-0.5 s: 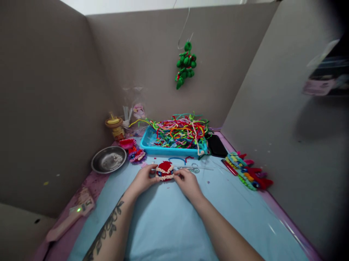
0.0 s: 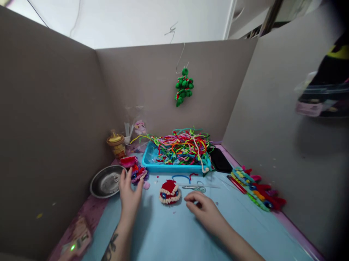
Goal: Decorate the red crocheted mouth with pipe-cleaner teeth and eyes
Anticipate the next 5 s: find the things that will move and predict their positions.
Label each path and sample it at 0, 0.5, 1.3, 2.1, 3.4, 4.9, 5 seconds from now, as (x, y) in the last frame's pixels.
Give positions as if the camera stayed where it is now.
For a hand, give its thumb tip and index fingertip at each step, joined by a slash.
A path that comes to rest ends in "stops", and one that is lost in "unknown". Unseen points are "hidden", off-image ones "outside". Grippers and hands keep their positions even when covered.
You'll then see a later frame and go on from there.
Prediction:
orange pipe cleaner: hidden hidden (163, 116) (140, 182) (173, 193) (181, 197) (180, 195)
pink pipe cleaner: hidden hidden (167, 126) (166, 136) stops
left hand: (140, 178)/(132, 168) (144, 182)/(144, 170) (142, 180)/(144, 175) (150, 182)/(154, 185) (174, 195)/(173, 195) (179, 204)/(180, 206) (177, 202)/(180, 202)
right hand: (188, 203)/(184, 202) (168, 152)/(165, 152) (171, 114)/(172, 110) (170, 197)/(168, 197) (182, 195)/(179, 196) (185, 191)/(184, 195) (185, 191)/(184, 192)

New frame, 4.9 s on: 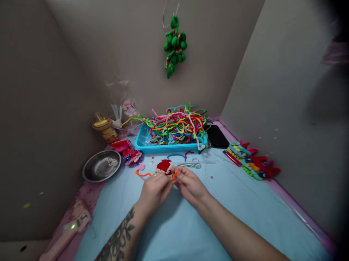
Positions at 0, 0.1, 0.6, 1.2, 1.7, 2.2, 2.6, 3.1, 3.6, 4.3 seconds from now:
orange pipe cleaner: (173, 177) (172, 175) (172, 177) (173, 175) (172, 174) (172, 174) (171, 173) (173, 176) (171, 175) (144, 168)
left hand: (172, 183)/(173, 184) (170, 181)/(172, 181) (170, 181)/(171, 185) (173, 182)/(173, 184) (171, 179)/(172, 180) (169, 179)/(172, 178) (168, 178)/(170, 177) (169, 179)/(173, 179) (169, 178)/(171, 177) (169, 177)/(170, 178)
right hand: (176, 170)/(177, 175) (178, 170)/(176, 171) (179, 176)/(174, 177) (178, 173)/(177, 177) (178, 173)/(174, 174) (176, 172)/(174, 174) (176, 173)/(175, 176) (174, 178)/(177, 180) (175, 176)/(172, 179) (173, 176)/(173, 178)

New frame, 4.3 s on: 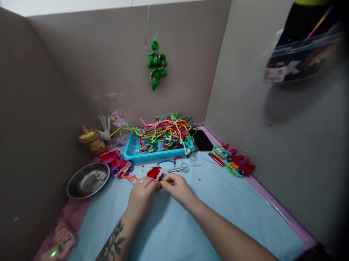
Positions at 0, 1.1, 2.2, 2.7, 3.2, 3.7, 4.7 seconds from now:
orange pipe cleaner: (133, 178) (135, 179) (127, 211) (124, 208) (161, 185) (162, 192) (138, 226)
right hand: (162, 183)/(163, 186) (162, 183)/(164, 186) (159, 186)/(163, 188) (158, 187)/(161, 191) (162, 184)/(165, 188) (162, 193)/(166, 193) (161, 189)/(157, 188)

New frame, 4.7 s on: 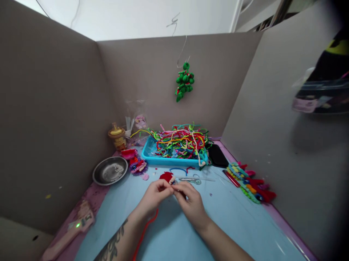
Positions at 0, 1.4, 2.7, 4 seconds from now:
orange pipe cleaner: (153, 219) (172, 192) (173, 188) (160, 208)

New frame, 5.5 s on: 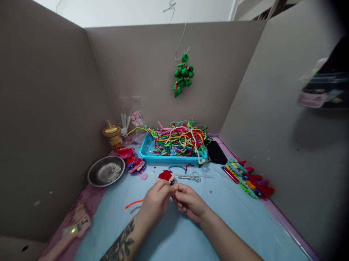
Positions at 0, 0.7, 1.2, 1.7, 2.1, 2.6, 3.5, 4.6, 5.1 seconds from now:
orange pipe cleaner: (140, 202) (138, 203) (173, 190) (175, 187) (176, 194) (163, 210) (173, 190) (174, 191) (173, 185)
left hand: (170, 192)/(175, 194) (169, 190)/(173, 193) (171, 188)/(171, 192) (176, 190)/(175, 189) (177, 195)/(178, 193) (176, 189)/(173, 196) (178, 194)/(176, 193) (171, 192)/(177, 189) (173, 188)/(172, 184)
right hand: (174, 194)/(175, 196) (173, 191)/(175, 194) (177, 191)/(173, 192) (177, 189)/(177, 193) (175, 197)/(176, 195) (179, 191)/(176, 191) (178, 191)/(173, 192) (175, 188)/(176, 191) (179, 187)/(176, 186)

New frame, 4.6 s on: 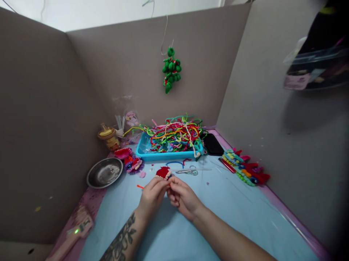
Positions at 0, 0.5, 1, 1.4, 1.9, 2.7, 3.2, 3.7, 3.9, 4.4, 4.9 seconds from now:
left hand: (165, 188)/(171, 184) (167, 184)/(167, 180) (166, 185)/(169, 183) (167, 184)/(166, 181) (167, 183)/(164, 182) (169, 184)/(166, 184) (169, 185)/(166, 184) (166, 183)/(168, 186) stops
right hand: (169, 183)/(170, 186) (173, 182)/(170, 181) (172, 183)/(167, 184) (172, 183)/(167, 184) (172, 184)/(167, 179) (173, 181)/(169, 183) (171, 183)/(170, 186) (170, 183)/(167, 180) (171, 185)/(164, 181) (171, 182)/(170, 184) (172, 183)/(171, 182)

